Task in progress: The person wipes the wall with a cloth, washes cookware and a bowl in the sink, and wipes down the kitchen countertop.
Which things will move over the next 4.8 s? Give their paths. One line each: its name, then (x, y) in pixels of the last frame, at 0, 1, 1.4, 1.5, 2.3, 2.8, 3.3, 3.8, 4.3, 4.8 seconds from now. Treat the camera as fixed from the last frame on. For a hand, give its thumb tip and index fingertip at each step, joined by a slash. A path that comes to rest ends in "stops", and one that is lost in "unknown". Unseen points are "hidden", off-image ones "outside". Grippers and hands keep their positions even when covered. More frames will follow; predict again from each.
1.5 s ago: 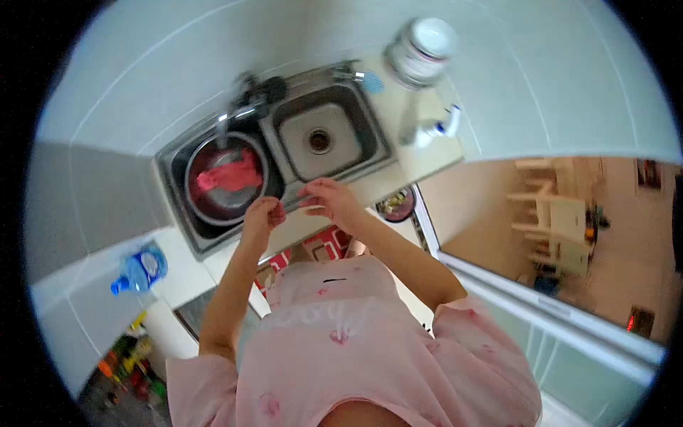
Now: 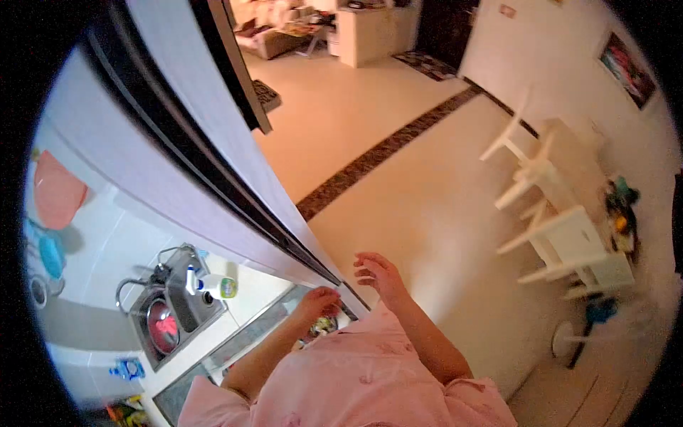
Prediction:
pinkish-red cloth: (165, 327) (165, 327) (165, 327) (165, 327) (165, 327) (165, 327) (165, 327) (165, 327) (165, 327) (163, 308)
chrome gooseneck faucet: (128, 282) (128, 282) (128, 282) (128, 282) (128, 282) (145, 264) (144, 260) (143, 261) (129, 270) (129, 270)
left hand: (328, 289)/(332, 291) (347, 311)/(350, 309) (321, 392)/(323, 388) (320, 412)/(320, 408) outside (153, 360)/(156, 367) (152, 295)/(149, 299) (153, 292)/(150, 296) (150, 298)/(152, 299) (172, 310)/(170, 304)
right hand: (359, 253)/(352, 250) (273, 99)/(261, 100) (247, 176)/(237, 152) (237, 241)/(219, 212) (169, 357)/(166, 342) (159, 280)/(163, 274) (155, 270)/(161, 270) (154, 271)/(160, 271) (149, 288)/(152, 293) (159, 299)/(161, 300)

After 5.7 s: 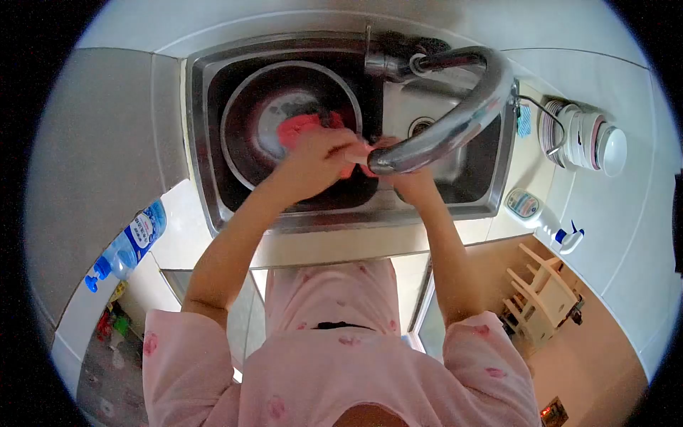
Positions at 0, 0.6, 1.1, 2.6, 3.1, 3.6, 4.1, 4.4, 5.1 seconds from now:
pinkish-red cloth: (309, 130) (309, 140) (340, 152) (324, 125) (326, 115) (330, 121) (329, 146) (329, 131) (324, 144)
left hand: (349, 148)/(345, 145) (363, 155)/(361, 144) (287, 137)/(282, 137) (330, 146)/(327, 139) (320, 139)/(318, 131) (318, 133)/(315, 126) (315, 128)/(309, 130) (335, 141)/(329, 131) (310, 127)/(306, 128)
right hand: (372, 165)/(373, 158) (345, 126)/(322, 128) (349, 163)/(352, 150) (302, 144)/(301, 127) (322, 116)/(302, 122) (326, 122)/(313, 120) (329, 121)/(313, 120) (319, 147)/(319, 132) (323, 121)/(311, 120)

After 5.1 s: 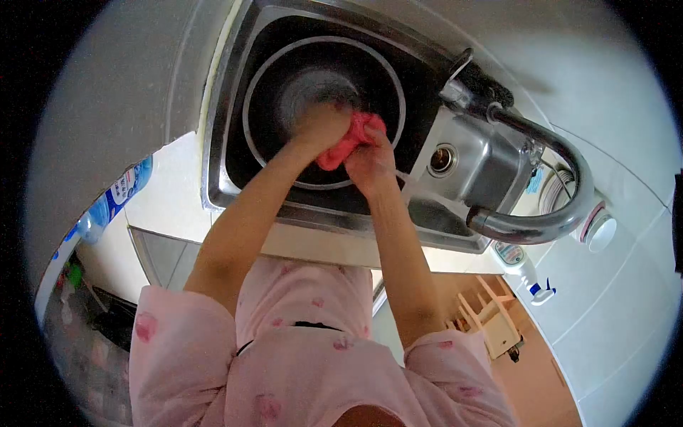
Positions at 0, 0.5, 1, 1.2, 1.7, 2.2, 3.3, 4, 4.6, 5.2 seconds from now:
pinkish-red cloth: (351, 139) (348, 142) (372, 151) (381, 171) (386, 158) (338, 154) (357, 147) (368, 139) (373, 133) (370, 159)
left hand: (355, 121)/(346, 119) (331, 128)/(332, 112) (416, 190)/(418, 170) (403, 148)/(393, 143) (411, 181)/(406, 161) (396, 150)/(387, 138) (401, 173)/(390, 144) (404, 169)/(396, 153) (386, 140)/(378, 136) (367, 130)/(362, 129)
right hand: (373, 121)/(359, 114) (366, 125)/(360, 115) (402, 142)/(389, 126) (394, 132)/(377, 122) (409, 138)/(392, 129) (385, 125)/(367, 130) (387, 127)/(348, 128) (385, 123)/(358, 117) (378, 129)/(359, 124) (378, 129)/(357, 123)

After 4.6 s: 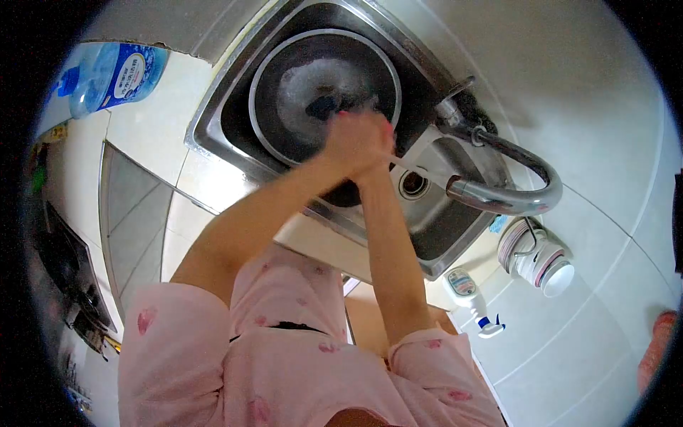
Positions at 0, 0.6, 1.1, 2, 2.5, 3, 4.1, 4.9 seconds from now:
pinkish-red cloth: (368, 124) (357, 149) (365, 116) (361, 160) (362, 152) (367, 148) (363, 130) (349, 130)
left hand: (379, 132)/(372, 129) (363, 121)/(358, 121) (366, 147)/(363, 135) (376, 132)/(367, 127) (369, 137)/(360, 133) (363, 135)/(358, 126) (396, 171)/(386, 160) (345, 121)/(339, 115)
right hand: (374, 122)/(359, 113) (373, 123)/(357, 112) (375, 114)/(360, 105) (389, 135)/(378, 126) (392, 129)/(381, 124) (389, 130)/(382, 123) (384, 124)/(360, 113) (371, 122)/(357, 110)

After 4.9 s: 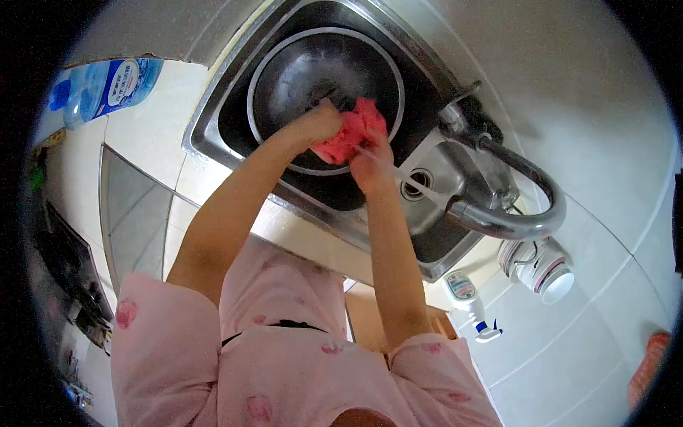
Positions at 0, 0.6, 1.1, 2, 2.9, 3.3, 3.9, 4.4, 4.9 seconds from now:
pinkish-red cloth: (350, 132) (351, 132) (349, 142) (367, 151) (362, 151) (372, 155) (337, 132) (363, 125) (364, 130)
left hand: (346, 123)/(340, 116) (351, 117)/(341, 109) (350, 117)/(341, 108) (376, 135)/(378, 129) (368, 146)/(360, 142) (361, 147)/(356, 139) (385, 144)/(376, 125) (393, 167)/(386, 146) (395, 166)/(389, 153)
right hand: (372, 125)/(358, 113) (372, 122)/(356, 112) (366, 117)/(367, 114) (410, 131)/(392, 119) (394, 140)/(396, 139) (393, 133)/(393, 131) (386, 127)/(364, 108) (386, 121)/(365, 109) (384, 125)/(368, 114)

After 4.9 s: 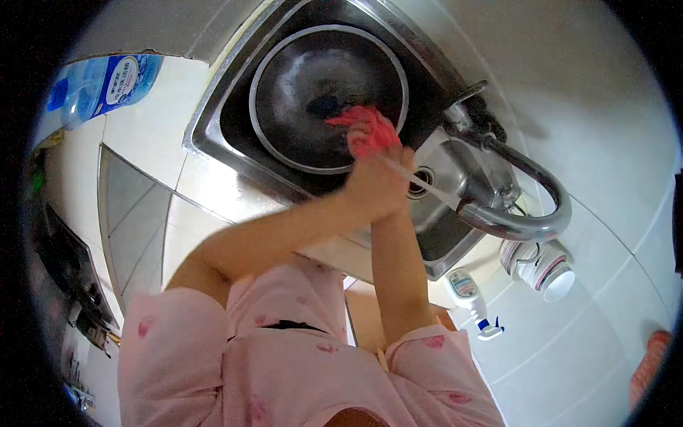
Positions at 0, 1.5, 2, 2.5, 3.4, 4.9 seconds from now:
pinkish-red cloth: (369, 128) (365, 128) (340, 133) (374, 169) (340, 130) (361, 120)
left hand: (401, 165)/(395, 152) (392, 162)/(389, 136) (399, 160)/(391, 136) (399, 149)/(388, 139) (391, 143)/(384, 123) (357, 105)/(346, 97)
right hand: (389, 124)/(373, 112) (378, 109)/(364, 101) (401, 111)/(384, 108) (404, 140)/(386, 135) (404, 132)/(375, 122) (382, 100)/(362, 91)

